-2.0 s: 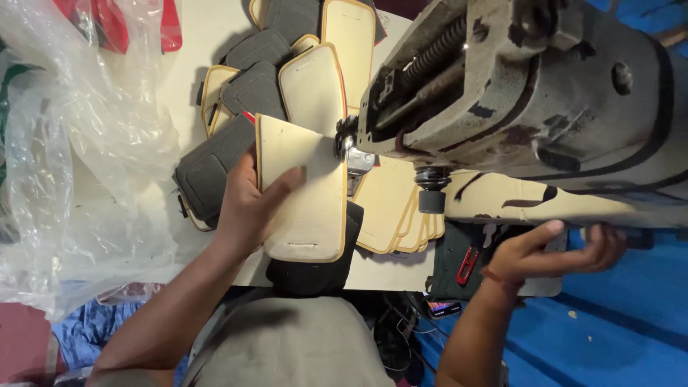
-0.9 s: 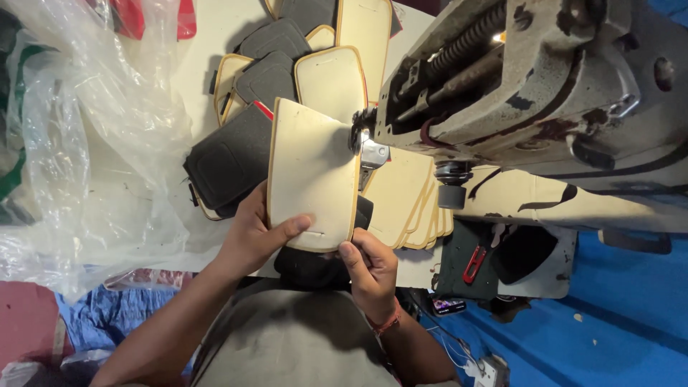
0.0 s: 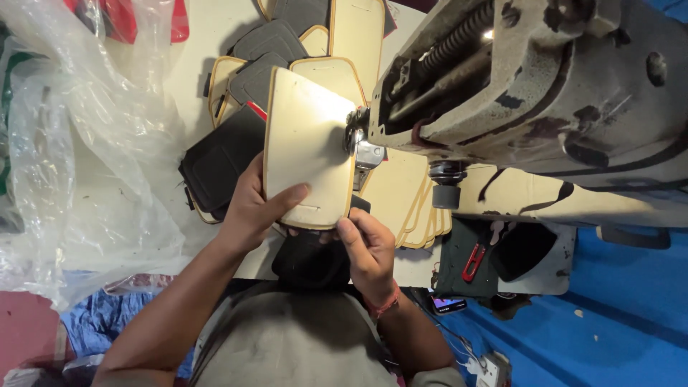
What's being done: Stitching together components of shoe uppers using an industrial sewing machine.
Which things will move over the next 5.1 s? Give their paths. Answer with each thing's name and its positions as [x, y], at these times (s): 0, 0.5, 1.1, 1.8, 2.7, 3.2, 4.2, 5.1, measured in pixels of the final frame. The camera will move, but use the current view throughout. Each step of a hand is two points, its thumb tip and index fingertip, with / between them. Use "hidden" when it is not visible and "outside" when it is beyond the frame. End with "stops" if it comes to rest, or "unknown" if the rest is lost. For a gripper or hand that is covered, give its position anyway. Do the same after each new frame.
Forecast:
cream panel with tan edging and black backing: [310, 153] [312, 135] [313, 99] [267, 135] [276, 139] [278, 129] [295, 173] [305, 185]
left hand: [303, 189]/[298, 155] [303, 165]/[304, 126] [307, 132]/[310, 95] [303, 178]/[303, 160] [324, 162]/[319, 154] [321, 141]/[324, 137] [305, 191]/[346, 218] [303, 164]/[278, 122]
right hand: [343, 224]/[326, 222] [348, 200]/[333, 202] [336, 214]/[327, 216] [324, 234]/[319, 235] [323, 233]/[319, 233] [322, 233]/[318, 233] [321, 247]/[324, 224] [323, 243]/[311, 234]

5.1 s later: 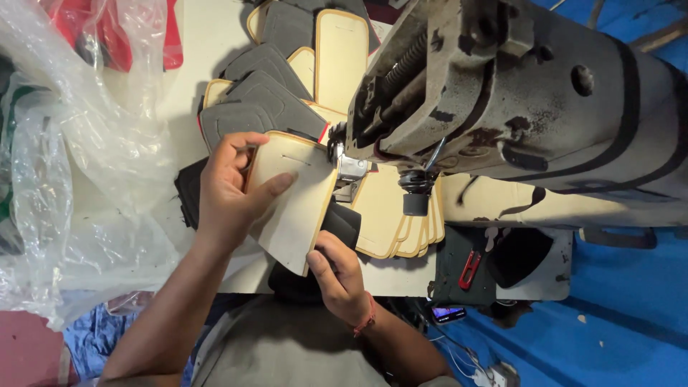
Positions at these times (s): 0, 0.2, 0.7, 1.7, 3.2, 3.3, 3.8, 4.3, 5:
cream panel with tan edging and black backing: [292, 199] [291, 197] [299, 195] [298, 170] [294, 101] [296, 103] [275, 90] [309, 239] [254, 87]
left hand: [289, 179]/[265, 141] [288, 177]/[266, 143] [290, 175]/[270, 145] [292, 209]/[260, 154] [294, 135]/[278, 96] [295, 136]/[281, 98] [276, 133]/[262, 97] [290, 238]/[293, 246] [261, 124]/[234, 86]
right hand: [312, 255]/[300, 246] [315, 249]/[303, 243] [335, 252]/[321, 245] [337, 236]/[325, 239] [563, 224]/[582, 223] [543, 232]/[573, 231] [570, 227]/[584, 227] [591, 236]/[605, 238] [407, 212]/[425, 202]

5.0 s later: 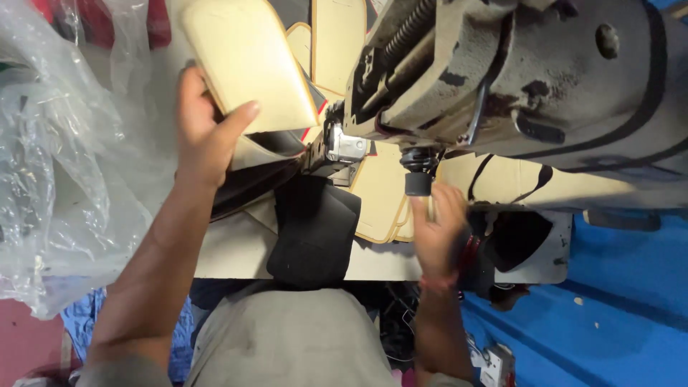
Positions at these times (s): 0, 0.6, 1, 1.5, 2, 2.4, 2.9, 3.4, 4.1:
cream panel with tan edging and black backing: [249, 67] [220, 123] stops
cream panel with tan edging: [380, 196] [381, 203] [418, 251] [311, 238] [306, 235] [292, 217] [285, 185] [287, 177] [289, 171]
black fabric panel: [315, 232] [315, 232] [320, 239] [314, 189] hidden hidden hidden hidden hidden
left hand: [257, 106]/[228, 66] [318, 240]/[300, 195] [316, 243]/[307, 203] [277, 215]/[306, 205] [298, 222]/[307, 211] [293, 204]/[293, 189] [286, 167]/[284, 148] [288, 160]/[287, 135] [288, 148]/[288, 129]
right hand: [409, 198]/[427, 188] [390, 206]/[403, 199] [450, 256]/[453, 229] [349, 248]/[360, 232] [346, 248]/[358, 233] [341, 226]/[336, 231] [357, 203]/[349, 193] [540, 217]/[573, 215] [334, 232]/[329, 210]

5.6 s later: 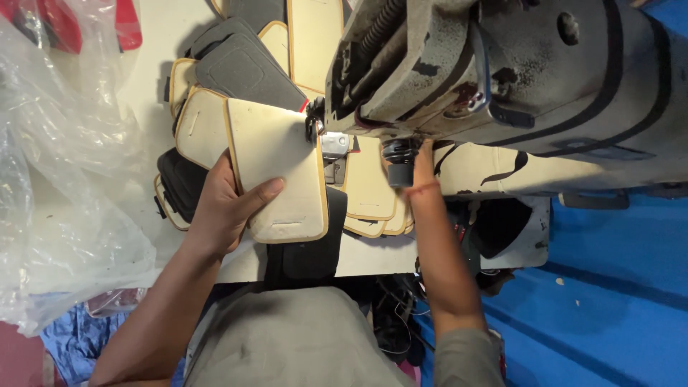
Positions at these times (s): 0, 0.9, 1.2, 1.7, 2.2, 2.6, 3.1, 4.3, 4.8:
cream panel with tan edging: [278, 172] [275, 171] [275, 170] [270, 151] [269, 131] [267, 124] [258, 136] [251, 143] [249, 133]
left hand: [278, 184]/[269, 143] [271, 179]/[260, 143] [272, 208]/[268, 162] [273, 184]/[274, 153] [271, 152]/[275, 136] [270, 138]/[273, 119] [248, 143]/[250, 126] [287, 163]/[286, 158] [291, 145]/[294, 152]
right hand: [388, 149]/[394, 134] [317, 235]/[306, 230] [318, 230]/[302, 231] [318, 205]/[303, 211] [320, 172]/[307, 186] [318, 204]/[306, 212] [311, 223]/[303, 232] [300, 230]/[298, 233] [299, 229]/[298, 232]

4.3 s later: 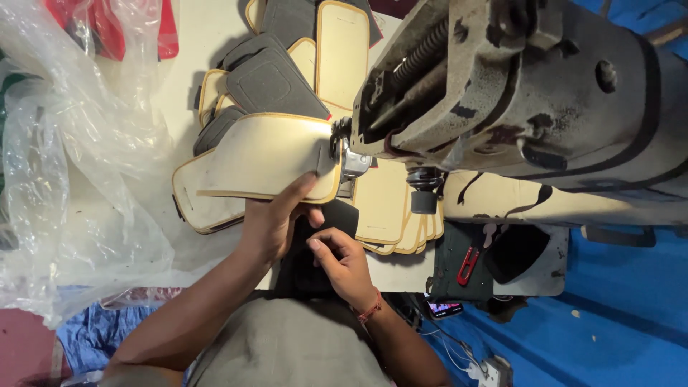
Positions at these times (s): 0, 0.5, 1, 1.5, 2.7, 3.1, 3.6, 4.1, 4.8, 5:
cream panel with tan edging: [274, 157] [273, 148] [276, 154] [277, 183] [289, 195] [295, 198] [299, 196] [298, 177] [302, 137] [299, 123]
left hand: [308, 179]/[307, 174] [314, 162]/[315, 168] [296, 162]/[312, 169] [297, 191]/[331, 218] [280, 186]/[270, 142] [291, 200]/[287, 156] [296, 197]/[282, 155] [297, 214]/[279, 159] [301, 162]/[283, 115] [300, 149]/[282, 101]
right hand: [313, 243]/[311, 246] [312, 243]/[310, 245] [314, 246]/[311, 247] [322, 245]/[313, 234] [305, 266]/[290, 256] [315, 263]/[297, 261] [334, 257]/[315, 249] [339, 239]/[321, 242] [344, 194]/[332, 204] [364, 201]/[355, 202]

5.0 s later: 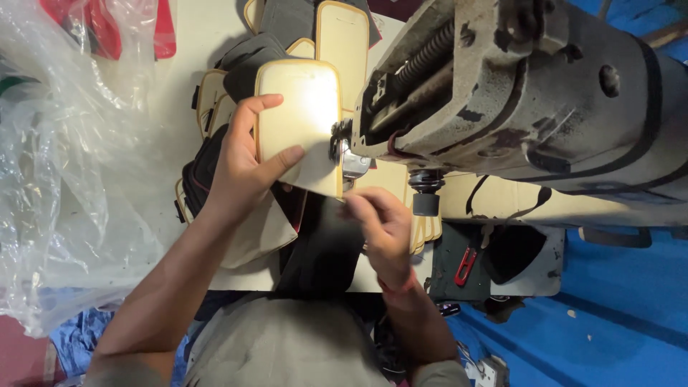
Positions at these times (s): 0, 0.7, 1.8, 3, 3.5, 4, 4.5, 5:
cream panel with tan edging: [299, 125] [304, 100] stops
cream panel with tan edging: [387, 181] [387, 181] [387, 181] [387, 181] [387, 181] [387, 181] [447, 231] [374, 249]
black fabric panel: [323, 245] [323, 245] [323, 245] [323, 245] [323, 245] [323, 245] [328, 251] [319, 267]
left hand: [300, 150]/[281, 103] [302, 122]/[284, 73] [299, 222]/[293, 205] [301, 225]/[296, 208] [315, 264]/[316, 242] [323, 240]/[303, 191] [317, 244]/[313, 221] [317, 240]/[311, 216]
right hand: [363, 202]/[354, 203] [547, 230]/[580, 224] [565, 233]/[609, 228] [495, 246]/[515, 231] [418, 216]/[412, 216] [365, 207]/[399, 181] [465, 239]/[466, 221] [399, 267]/[401, 253]

